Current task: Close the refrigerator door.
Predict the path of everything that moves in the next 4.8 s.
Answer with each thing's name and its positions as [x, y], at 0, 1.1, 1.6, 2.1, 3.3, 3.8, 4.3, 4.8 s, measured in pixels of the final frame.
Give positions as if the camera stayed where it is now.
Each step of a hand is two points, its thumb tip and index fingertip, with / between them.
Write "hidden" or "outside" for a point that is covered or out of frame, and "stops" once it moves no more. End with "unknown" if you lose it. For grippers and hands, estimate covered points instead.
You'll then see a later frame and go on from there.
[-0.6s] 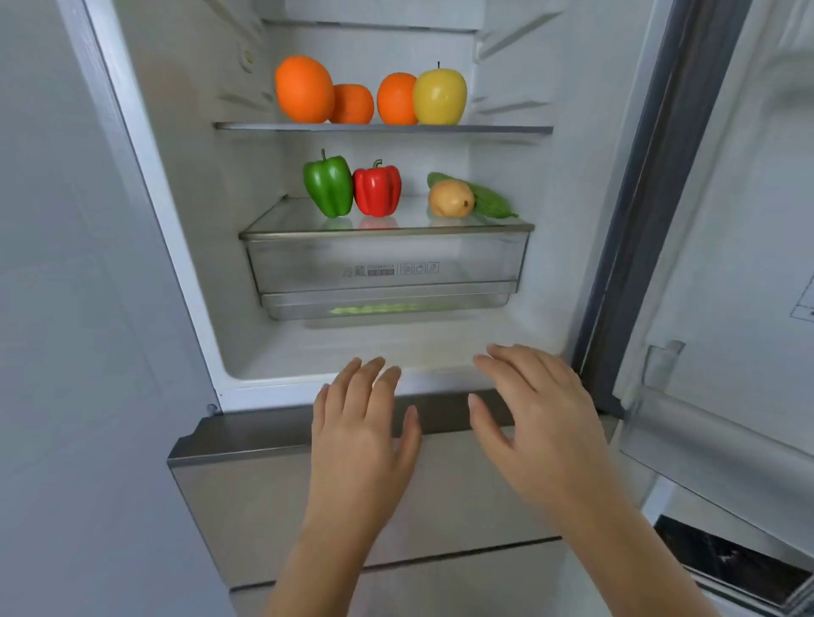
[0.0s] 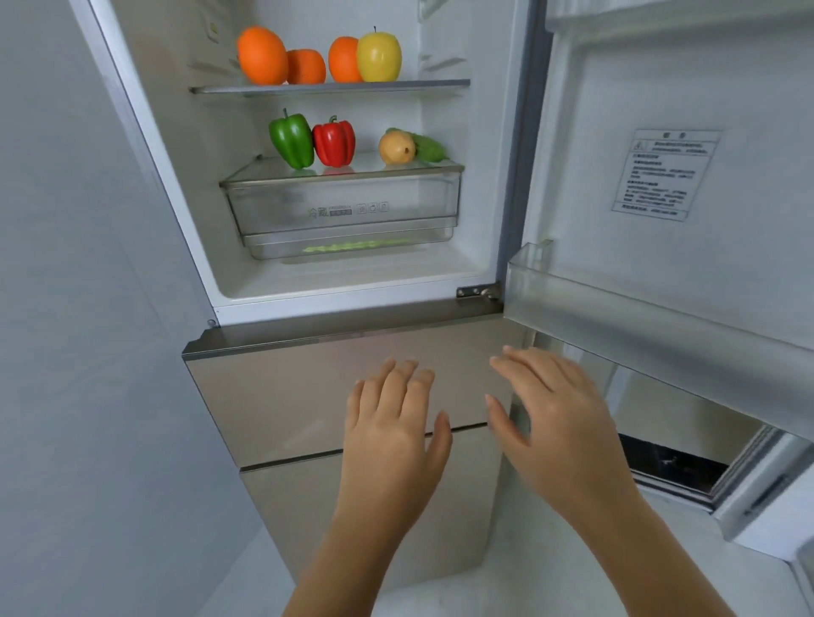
silver refrigerator door: [680, 197] [680, 197] outside outside hidden [203, 176] [241, 163] [268, 160]
left hand: [440, 411]/[426, 375] outside outside outside outside/[169, 508] outside/[36, 520] [136, 385]/[140, 341] [186, 317]/[191, 284]
right hand: [493, 392]/[498, 364] outside outside outside outside [152, 513]/[156, 406] [193, 346]/[190, 297] [215, 296]/[206, 259]

